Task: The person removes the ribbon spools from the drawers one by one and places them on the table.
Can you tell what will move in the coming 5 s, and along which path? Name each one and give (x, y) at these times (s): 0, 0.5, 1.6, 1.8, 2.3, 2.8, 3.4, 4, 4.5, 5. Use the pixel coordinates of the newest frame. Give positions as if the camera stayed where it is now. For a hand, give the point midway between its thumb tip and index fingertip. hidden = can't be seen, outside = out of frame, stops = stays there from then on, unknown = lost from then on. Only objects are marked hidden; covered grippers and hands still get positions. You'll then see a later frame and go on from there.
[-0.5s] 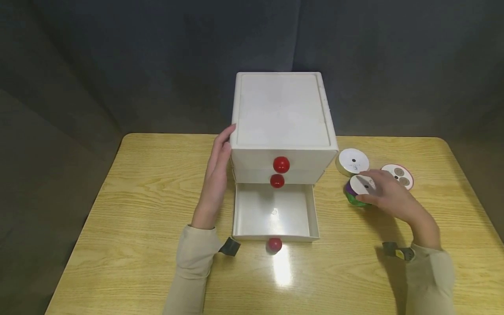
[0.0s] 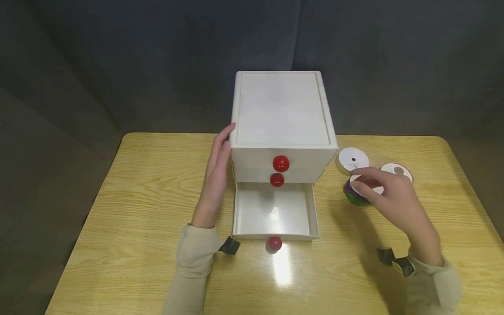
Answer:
white plastic drawer with red knob: (276, 214) (276, 214) (276, 214) (275, 213) (274, 208) (275, 204) (275, 200) (275, 195) (277, 191) (276, 188)
right hand: (347, 180) (313, 203) (271, 252) (269, 253) (267, 241) (266, 231) (268, 219) (269, 209) (271, 201) (270, 195)

